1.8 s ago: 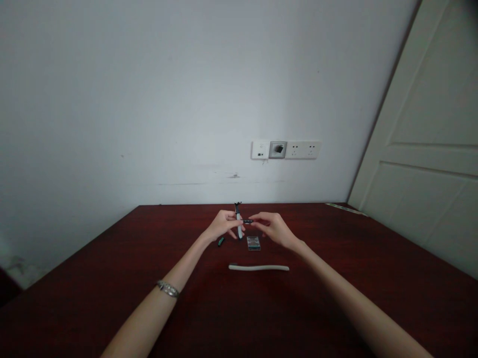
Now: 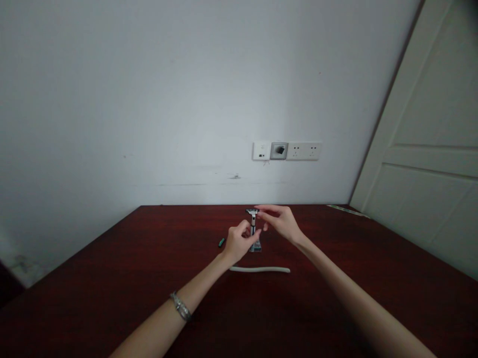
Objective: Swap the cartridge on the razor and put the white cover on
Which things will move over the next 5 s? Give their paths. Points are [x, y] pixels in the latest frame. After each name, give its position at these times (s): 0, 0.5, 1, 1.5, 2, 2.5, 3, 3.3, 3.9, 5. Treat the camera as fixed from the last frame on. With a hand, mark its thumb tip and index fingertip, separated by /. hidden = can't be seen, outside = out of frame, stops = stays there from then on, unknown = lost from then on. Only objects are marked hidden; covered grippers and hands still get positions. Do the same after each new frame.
gray and black razor: [253, 228] [252, 228] [252, 230] [252, 230] [251, 228] [245, 224] [236, 213] [234, 215] [234, 229] [235, 241]
green and black razor cartridge: [252, 211] [252, 211] [250, 212] [250, 212] [249, 211] [243, 207] [234, 196] [229, 197] [233, 213] [232, 231]
left hand: [258, 232]/[249, 237] [258, 232]/[249, 238] [256, 233]/[251, 239] [256, 232]/[251, 240] [255, 229]/[250, 238] [251, 224]/[249, 231] [243, 213]/[242, 203] [239, 214]/[238, 200] [230, 225]/[231, 223] [212, 218]/[212, 219]
right hand: [259, 214]/[254, 208] [259, 214]/[255, 209] [257, 214]/[253, 210] [258, 216]/[253, 212] [256, 214]/[252, 211] [251, 210]/[246, 206] [256, 209]/[253, 211] [239, 228]/[242, 234] [236, 242]/[242, 249] [232, 255]/[242, 259]

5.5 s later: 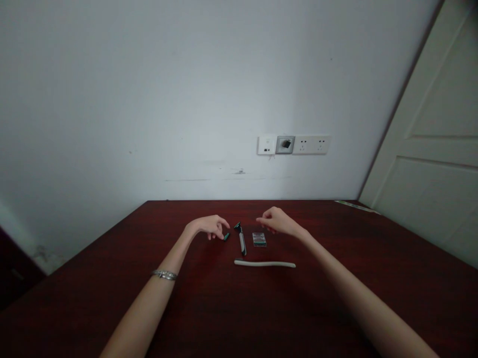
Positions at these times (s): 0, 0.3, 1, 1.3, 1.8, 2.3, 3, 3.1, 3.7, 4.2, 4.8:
green and black razor cartridge: [226, 236] [227, 236] [230, 231] [247, 220] [253, 221] [255, 216] [251, 211] [251, 212] [249, 216] [258, 229] [259, 238]
left hand: [223, 240]/[230, 230] [224, 243]/[231, 233] [229, 236]/[232, 229] [245, 229]/[248, 218] [250, 228]/[255, 218] [251, 222]/[255, 207] [250, 215]/[249, 220] [249, 216]/[247, 222] [247, 217]/[245, 225] [243, 214]/[244, 219] [243, 219]/[243, 224]
right hand: [256, 220]/[265, 229] [259, 223]/[267, 231] [258, 226]/[263, 230] [256, 218]/[256, 222] [256, 218]/[258, 224] [257, 213]/[257, 218] [258, 207]/[255, 204] [257, 211]/[253, 208] [256, 218]/[252, 217] [264, 230]/[263, 229] [266, 239]/[265, 238]

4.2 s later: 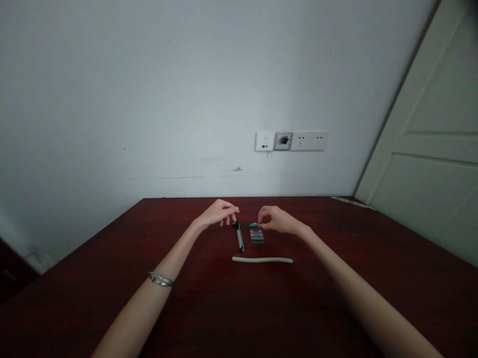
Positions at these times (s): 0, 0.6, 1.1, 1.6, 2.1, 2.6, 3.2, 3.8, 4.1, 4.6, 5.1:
green and black razor cartridge: [254, 225] [256, 234] [255, 235] [255, 235] [256, 237] hidden hidden hidden hidden hidden hidden
white toothbrush: [262, 260] [262, 260] [262, 260] [262, 260] [262, 260] [262, 260] [259, 264] [273, 251] [322, 233] [356, 247] [353, 248]
left hand: [239, 210]/[240, 215] [239, 214]/[239, 220] [239, 216]/[239, 221] [239, 216]/[239, 222] [236, 215]/[235, 220] [226, 220]/[223, 226] [222, 235]/[223, 239] [232, 236]/[230, 241] [242, 235]/[236, 242] [243, 237]/[237, 237] [241, 237]/[236, 236]
right hand: [260, 226]/[260, 225] [263, 235]/[262, 234] [263, 236]/[261, 234] [263, 236]/[261, 234] [262, 226]/[262, 228] [247, 253]/[248, 251] [262, 264]/[260, 262] [277, 249]/[274, 250] [316, 230]/[314, 230] [348, 241]/[344, 236] [345, 243]/[343, 243]

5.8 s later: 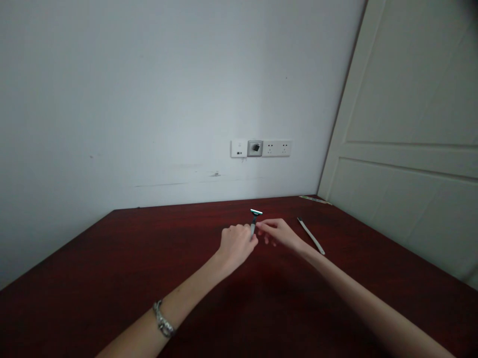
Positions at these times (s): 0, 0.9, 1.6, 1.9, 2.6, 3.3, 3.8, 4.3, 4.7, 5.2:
gray and black razor: [252, 229] [260, 228] [295, 230] stops
green and black razor cartridge: [256, 212] [264, 211] [292, 215] [292, 218] stops
clear plastic cartridge case: [233, 237] [233, 237] [233, 237] [233, 237] [233, 237] [234, 236] [249, 243] [263, 245] [313, 219] [321, 229]
left hand: [253, 235]/[248, 235] [265, 245]/[259, 256] [247, 231]/[241, 242] [238, 230]/[232, 242] [229, 229]/[225, 232] [230, 243]/[232, 230] [245, 253]/[249, 229] [259, 258]/[258, 233] [239, 240]/[240, 231] [230, 240]/[233, 235]
right hand: [256, 224]/[258, 234] [255, 229]/[263, 238] [291, 228]/[296, 233] [293, 229]/[297, 233] [290, 225]/[297, 229] [272, 259]/[276, 263] [263, 256]/[257, 236] [270, 255]/[262, 239] [317, 225]/[312, 215] [325, 231]/[318, 226]

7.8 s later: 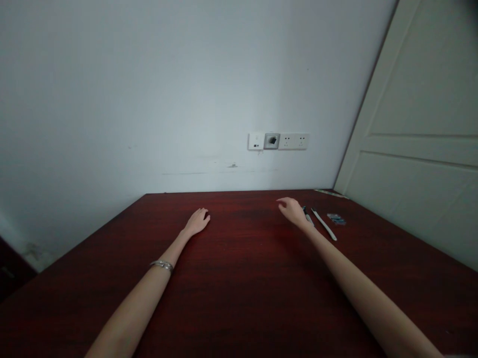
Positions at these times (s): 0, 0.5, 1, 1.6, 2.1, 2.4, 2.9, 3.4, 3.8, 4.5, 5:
gray and black razor: [308, 218] [308, 218] [306, 217] [255, 204] [249, 208] [247, 208] [227, 221] stops
green and black razor cartridge: [302, 208] [302, 208] [300, 209] [249, 193] [243, 196] [241, 195] [227, 208] [229, 211] stops
white toothbrush: [325, 225] [325, 225] [325, 225] [325, 225] [325, 225] [325, 225] [323, 222] [321, 220] [322, 220] [293, 222] [248, 224]
left hand: [209, 216]/[208, 212] [209, 216]/[209, 212] [209, 216]/[209, 212] [245, 202]/[244, 204] [252, 204]/[249, 211] [249, 204]/[246, 210] [228, 217]/[225, 222] [230, 219]/[226, 223] [232, 219]/[228, 220] [228, 212]/[224, 220] [228, 214]/[226, 221]
right hand: [281, 205]/[277, 201] [309, 215]/[314, 217] [307, 221]/[308, 222] [259, 210]/[258, 209] [253, 214]/[251, 214] [249, 215]/[248, 215] [303, 214]/[304, 217] [315, 221]/[321, 224] [320, 222]/[324, 223] [293, 224]/[293, 225] [249, 227]/[250, 228]

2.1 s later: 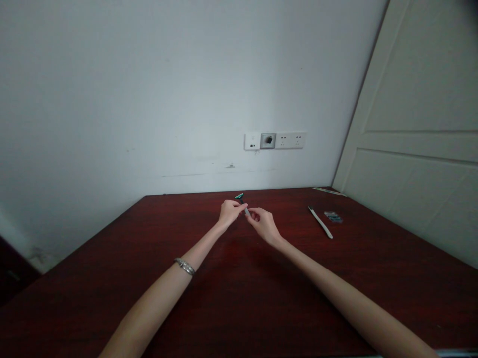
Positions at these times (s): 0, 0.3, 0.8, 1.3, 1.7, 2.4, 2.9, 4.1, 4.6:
gray and black razor: [245, 208] [243, 208] [224, 221] stops
green and black razor cartridge: [239, 196] [237, 196] [224, 208] [226, 212] stops
white toothbrush: [320, 223] [320, 223] [317, 220] [316, 219] [317, 219] [289, 220] [244, 224] stops
left hand: [247, 204]/[245, 211] [244, 204]/[242, 210] [225, 218]/[222, 222] [227, 219]/[223, 223] [229, 220]/[225, 220] [225, 212]/[221, 220] stops
right hand: [248, 214]/[246, 213] [244, 215]/[243, 215] [298, 213]/[300, 215] [310, 220]/[317, 222] [315, 221]/[320, 221] [289, 223]/[289, 224] [245, 226]/[246, 227] [323, 214]/[328, 205] [331, 219]/[330, 209]

